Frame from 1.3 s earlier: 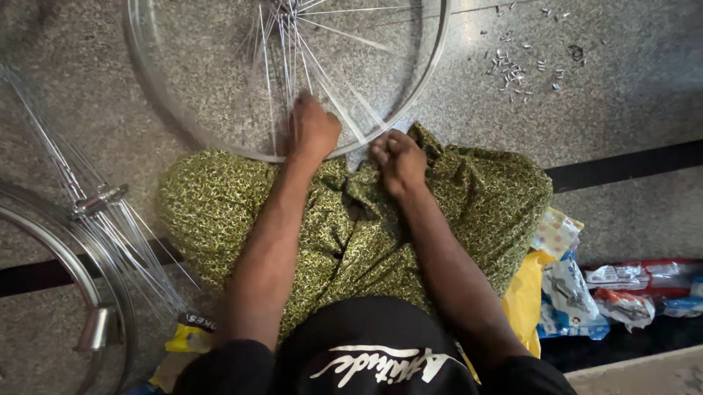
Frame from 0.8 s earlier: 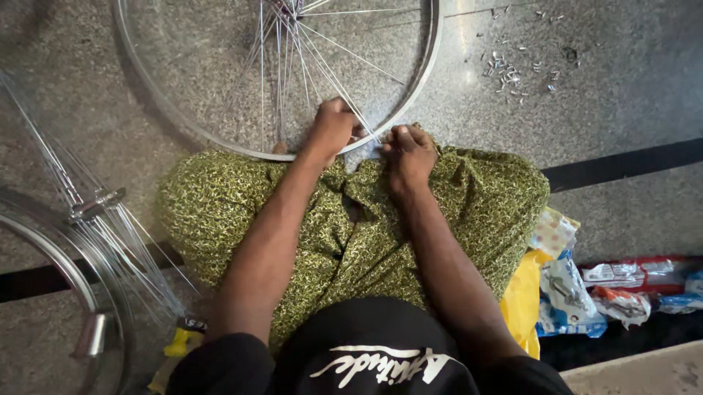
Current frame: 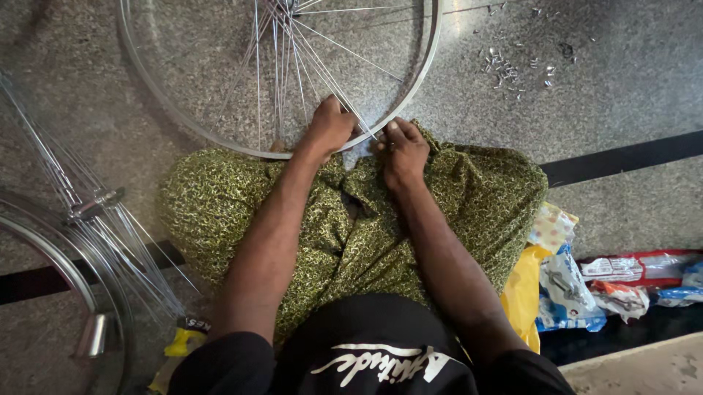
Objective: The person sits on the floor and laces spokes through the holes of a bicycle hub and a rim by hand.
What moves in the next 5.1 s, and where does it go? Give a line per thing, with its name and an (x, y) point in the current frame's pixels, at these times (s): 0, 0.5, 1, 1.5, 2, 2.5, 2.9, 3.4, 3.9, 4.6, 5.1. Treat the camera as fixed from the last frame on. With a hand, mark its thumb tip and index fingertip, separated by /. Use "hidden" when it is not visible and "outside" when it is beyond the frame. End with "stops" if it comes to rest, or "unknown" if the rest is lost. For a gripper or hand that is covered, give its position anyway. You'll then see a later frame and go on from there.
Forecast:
partly laced bicycle wheel with silver rim, hub and spokes: (282, 13) (283, 18) (276, 17) (295, 22) (292, 25) (290, 23) (293, 22) (291, 22) (293, 24) (294, 22) (286, 23)
left hand: (353, 120)/(348, 115) (355, 120)/(350, 114) (347, 102)/(341, 99) (375, 105)/(366, 106) (379, 104)/(366, 106) (376, 103)/(366, 102) (378, 102)/(369, 102) (379, 108)/(369, 107) (377, 109)/(369, 108) (332, 123)/(320, 113) (305, 78)/(297, 78)
right hand: (391, 125)/(390, 121) (395, 121)/(393, 118) (377, 134)/(376, 131) (392, 137)/(393, 130) (390, 133)/(392, 128) (394, 127)/(404, 116) (394, 127)/(407, 116) (390, 130)/(404, 119) (391, 133)/(398, 125) (382, 140)/(382, 140) (371, 140)/(372, 138)

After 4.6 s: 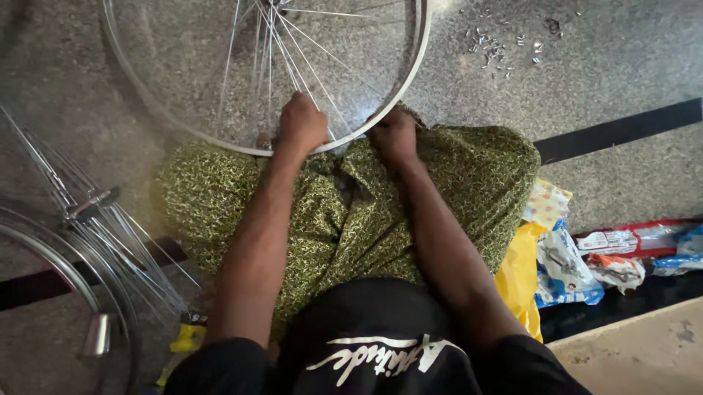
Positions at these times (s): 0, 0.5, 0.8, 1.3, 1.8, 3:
partly laced bicycle wheel with silver rim, hub and spokes: (269, 10) (260, 12) (260, 13) (251, 19) (252, 14) (250, 5)
left hand: (318, 114)/(305, 104) (284, 68)/(276, 69) (294, 60)/(286, 53) (292, 58)/(277, 45) (289, 55)/(274, 43) (268, 26)/(279, 28)
right hand: (369, 128)/(369, 127) (358, 128)/(359, 126) (370, 121)/(365, 122) (351, 119)/(353, 107) (363, 119)/(362, 117) (344, 127)/(343, 120)

